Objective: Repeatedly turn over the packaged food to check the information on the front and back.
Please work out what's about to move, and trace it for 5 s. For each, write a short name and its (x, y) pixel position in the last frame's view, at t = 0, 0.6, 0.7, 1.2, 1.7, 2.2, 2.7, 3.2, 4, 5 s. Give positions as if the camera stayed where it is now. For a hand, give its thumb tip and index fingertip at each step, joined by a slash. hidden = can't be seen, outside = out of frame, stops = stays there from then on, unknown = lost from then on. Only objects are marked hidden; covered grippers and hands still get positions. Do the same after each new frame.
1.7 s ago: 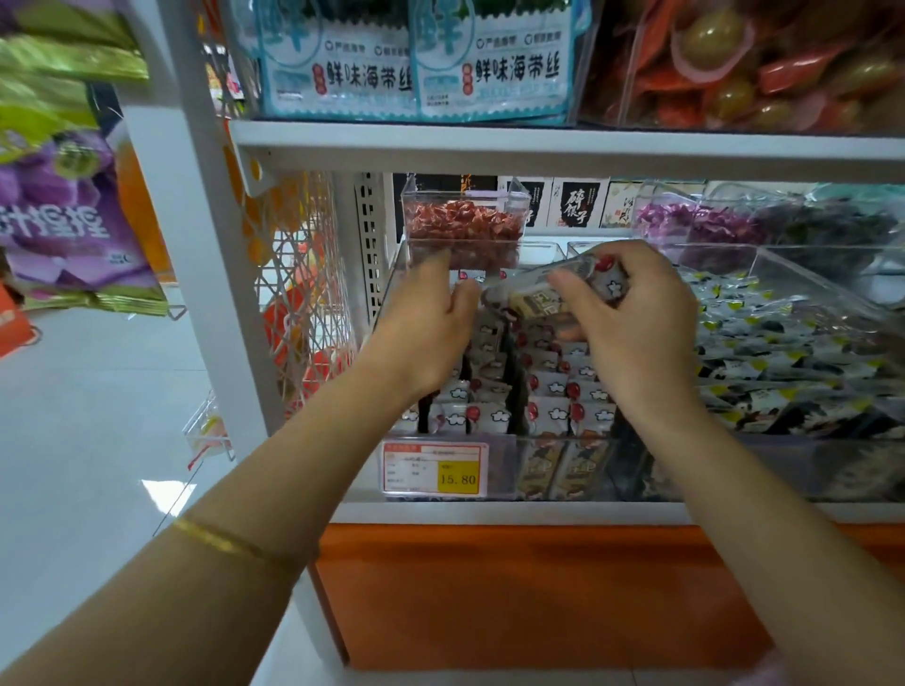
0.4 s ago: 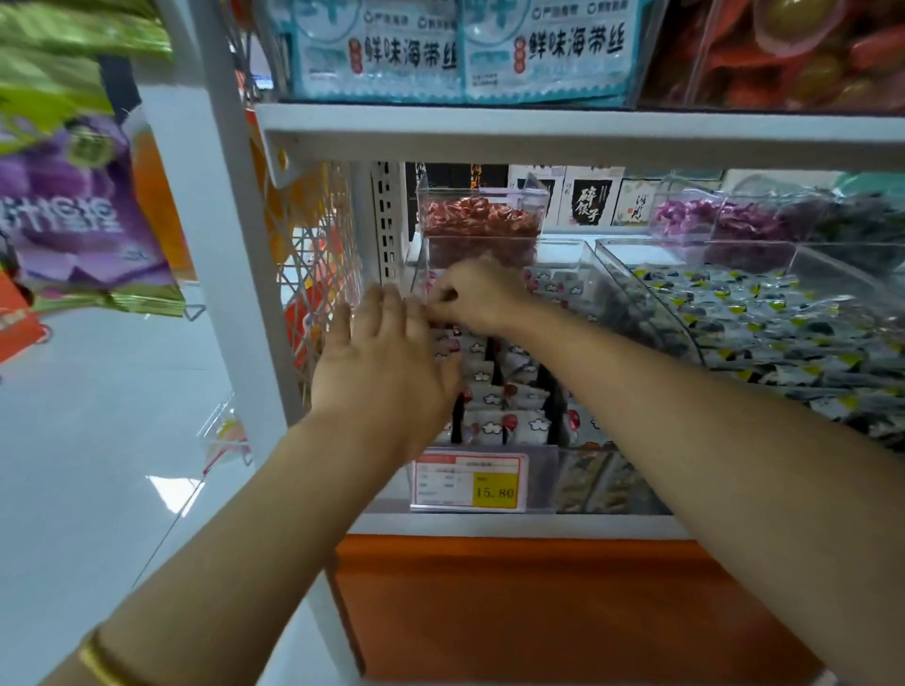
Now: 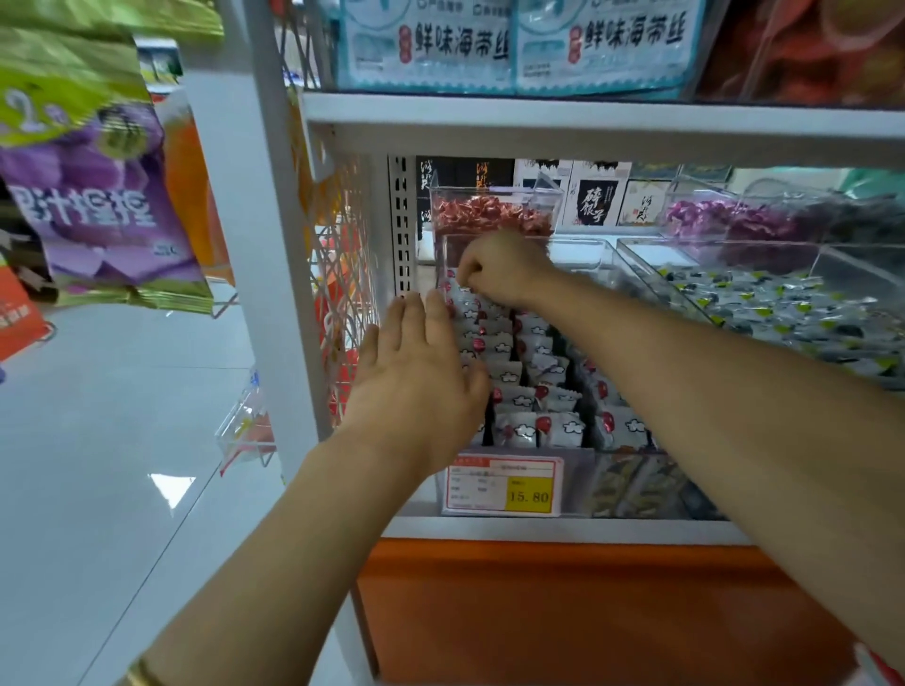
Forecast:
cartoon-printed snack bar packet: (462, 294) (489, 264) (513, 265) (564, 345) (560, 347) (562, 379) (583, 409) (554, 422) (566, 381) (468, 269)
left hand: (474, 348)/(433, 277) (463, 330)/(427, 261) (452, 323)/(426, 261) (470, 325)/(460, 381) (479, 350)/(501, 372) (511, 370)/(516, 328) (563, 385)/(528, 387) (526, 380)/(501, 419) (505, 365)/(531, 347) (493, 357)/(443, 278)
right hand: (464, 272)/(457, 280) (508, 218)/(506, 222) (561, 227)/(562, 235) (649, 323)/(622, 340) (643, 343)/(637, 332) (610, 366)/(601, 344) (613, 360)/(618, 381) (595, 372)/(597, 389) (625, 351)/(611, 368) (449, 281)/(460, 259)

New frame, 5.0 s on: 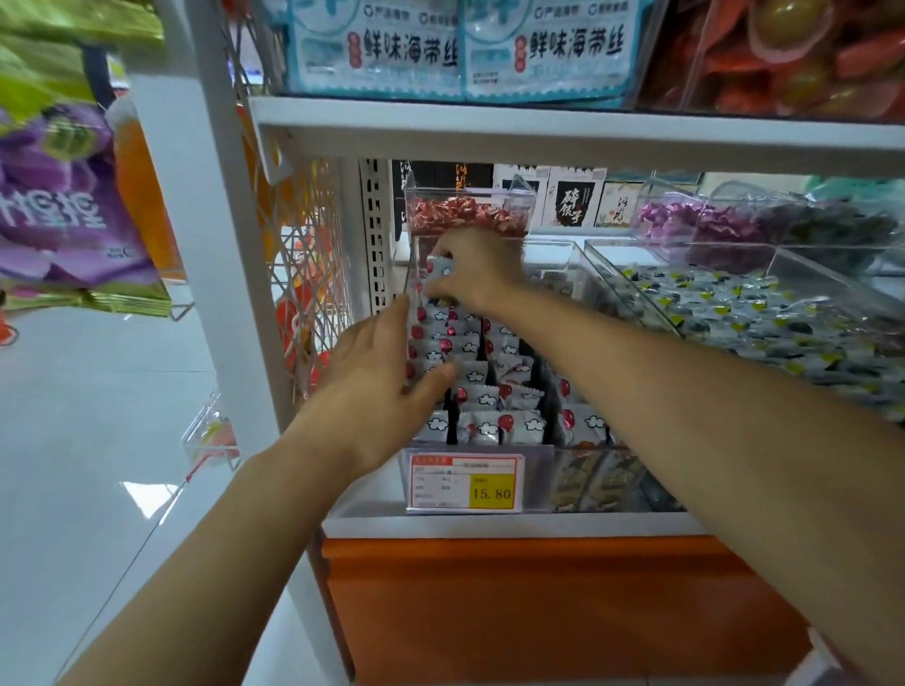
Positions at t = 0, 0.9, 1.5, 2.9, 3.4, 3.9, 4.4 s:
cartoon-printed snack bar packet: hidden (439, 262) (552, 339) (572, 378) (555, 399) (557, 372) (547, 275)
left hand: (457, 359)/(409, 281) (457, 355)/(414, 280) (500, 331)/(493, 323) (516, 379)/(524, 324) (508, 367)/(513, 393) (522, 386)/(508, 309) (512, 357)/(485, 295)
right hand: (419, 283)/(431, 261) (438, 227)/(445, 231) (624, 315)/(606, 324) (620, 351)/(614, 351) (599, 356)/(597, 381) (609, 337)/(594, 361) (578, 262)/(580, 261)

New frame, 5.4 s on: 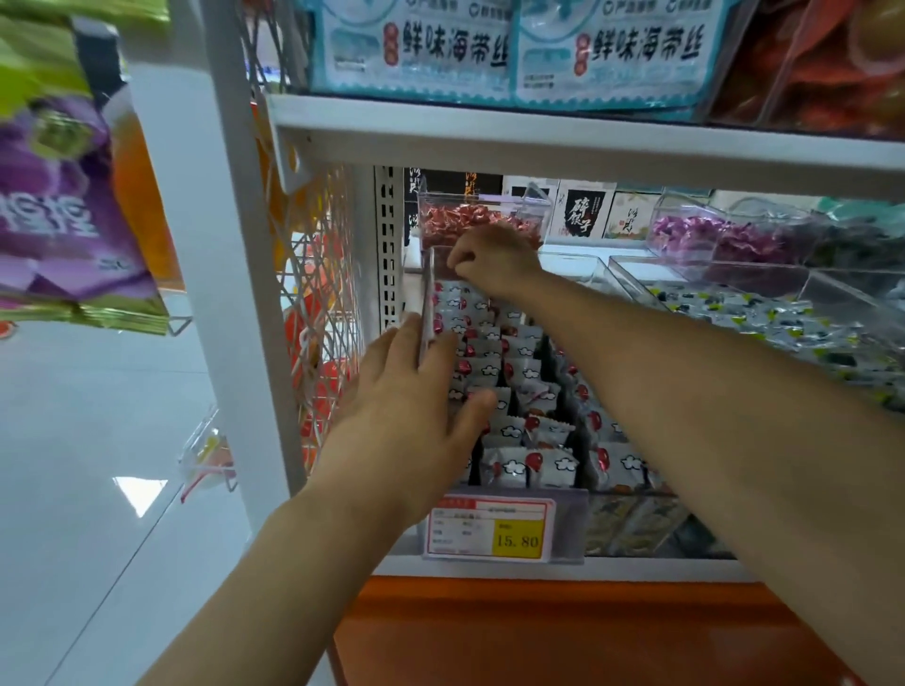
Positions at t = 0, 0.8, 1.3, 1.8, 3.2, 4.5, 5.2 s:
cartoon-printed snack bar packet: hidden (509, 318) (573, 392) (558, 385) (596, 438) (567, 408) (553, 239)
left hand: (489, 383)/(454, 311) (463, 366)/(426, 303) (471, 354)/(475, 401) (454, 365)/(463, 415) (550, 428)/(561, 410) (487, 372)/(525, 416) (517, 286)/(490, 296)
right hand: (455, 263)/(451, 262) (587, 279)/(580, 289) (671, 379)/(665, 386) (663, 373)/(655, 382) (636, 385)/(643, 434) (636, 399)/(601, 387) (560, 214)/(575, 209)

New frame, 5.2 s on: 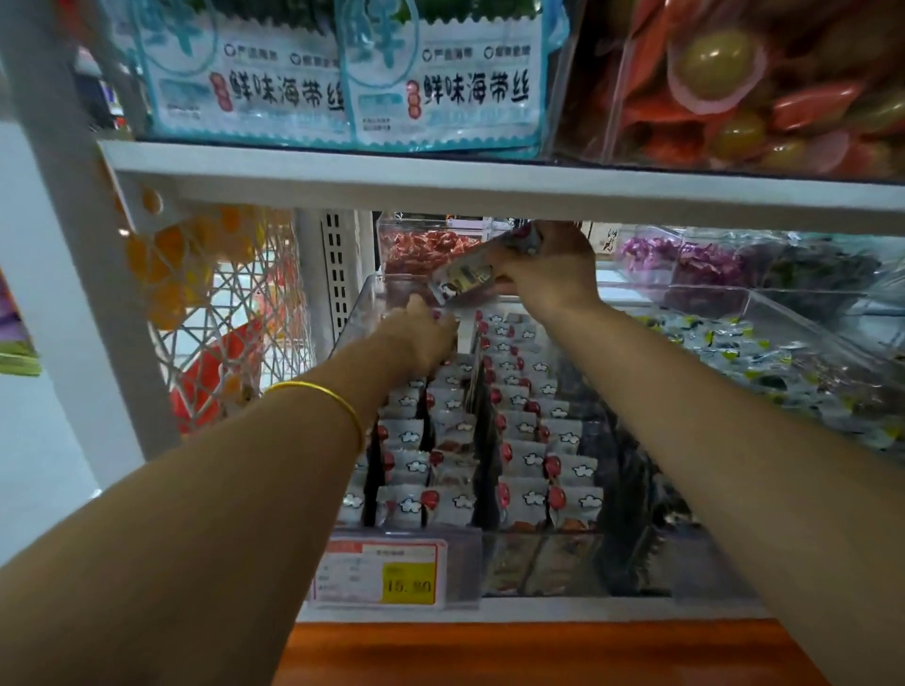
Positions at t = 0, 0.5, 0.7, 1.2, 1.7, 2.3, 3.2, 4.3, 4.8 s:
cartoon-printed snack bar packet: (478, 267) (407, 283) (391, 300) hidden hidden hidden hidden hidden hidden
cartoon-printed snack bar packet: hidden hidden hidden hidden (396, 497) (432, 459) (437, 444) (443, 447) (435, 448)
left hand: (452, 314)/(432, 323) (442, 340)/(428, 348) (435, 360)/(411, 353) (384, 403)/(381, 327) (360, 468)/(366, 388) (388, 470)/(391, 428) (329, 434)/(343, 448) (353, 466)/(378, 406) (351, 449)/(384, 412)
right hand: (482, 244)/(499, 238) (410, 265)/(424, 249) (384, 294)/(394, 291) (431, 336)/(411, 324) (370, 485)/(380, 471) (522, 404)/(506, 394) (542, 413)/(522, 420) (538, 433)/(531, 436) (523, 448)/(520, 429)

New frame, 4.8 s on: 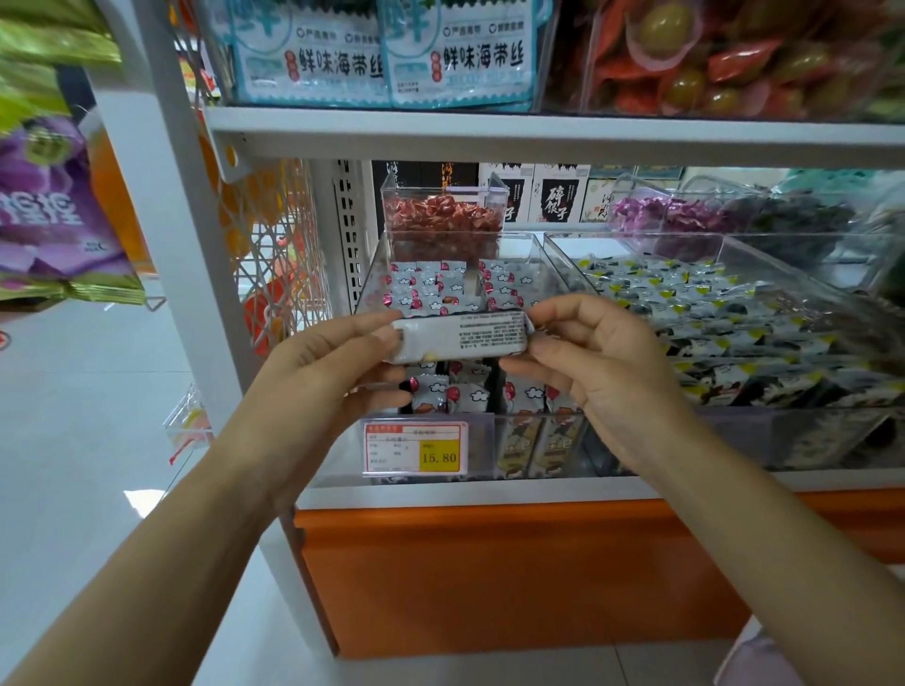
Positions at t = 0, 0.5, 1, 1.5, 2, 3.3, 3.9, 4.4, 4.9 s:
cartoon-printed snack bar packet: (460, 337) (478, 363) (464, 385) (465, 358) (463, 341) (419, 398) hidden hidden hidden
cartoon-printed snack bar packet: hidden hidden hidden hidden hidden (458, 353) (449, 326) (464, 331) (455, 341)
left hand: (397, 339)/(417, 319) (433, 367)/(444, 329) (425, 352)/(413, 383) (428, 359)/(421, 325) (434, 378)/(401, 314) (433, 432)/(392, 315) (415, 357)/(387, 294) (397, 333)/(413, 344) (377, 337)/(378, 346)
right hand: (524, 346)/(522, 326) (523, 328)/(520, 345) (505, 337)/(510, 363) (512, 332)/(503, 343) (504, 317)/(509, 292) (442, 324)/(429, 318) (481, 272)/(478, 276) (535, 314)/(531, 313) (530, 362)/(532, 333)

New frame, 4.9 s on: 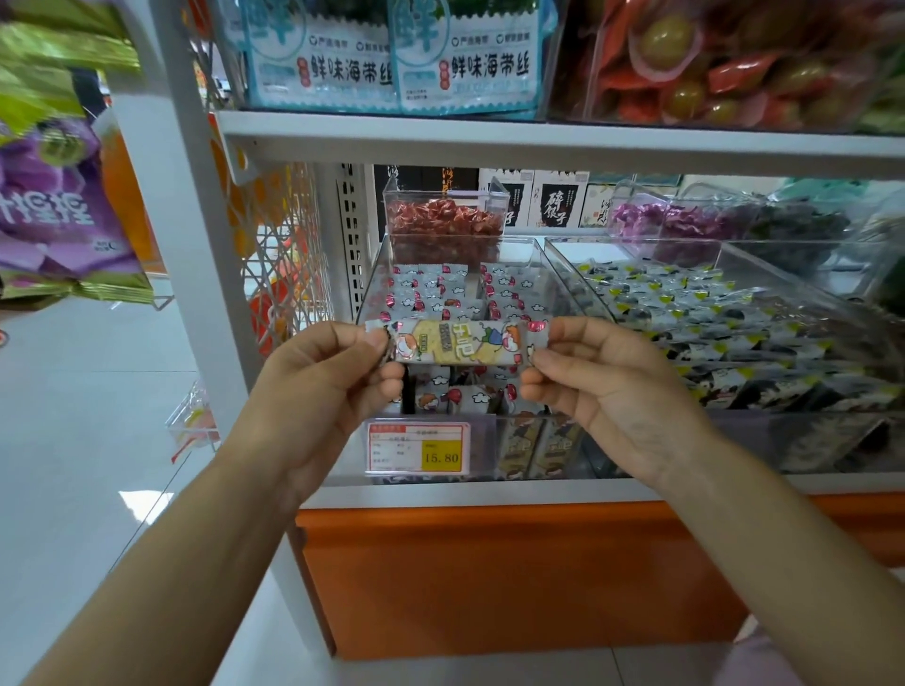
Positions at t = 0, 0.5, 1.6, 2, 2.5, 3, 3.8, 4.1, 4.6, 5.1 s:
cartoon-printed snack bar packet: (458, 342) (466, 344) (472, 394) (458, 402) (465, 386) (432, 326) (481, 332) (456, 341) (427, 353) hidden
left hand: (382, 337)/(383, 346) (408, 344)/(406, 344) (436, 384)/(420, 392) (415, 380)/(416, 402) (425, 372)/(434, 346) (381, 308)/(394, 301) (439, 399)/(443, 367) (429, 408)/(438, 374) (416, 391)/(411, 341) (419, 390)/(403, 318)
right hand: (532, 363)/(534, 335) (526, 342)/(528, 340) (503, 349)/(503, 362) (496, 361)/(493, 375) (508, 361)/(505, 377) (498, 343)/(483, 304) (500, 300)/(505, 290) (453, 310)/(459, 289) (405, 359)/(420, 351) (407, 335)/(412, 333)

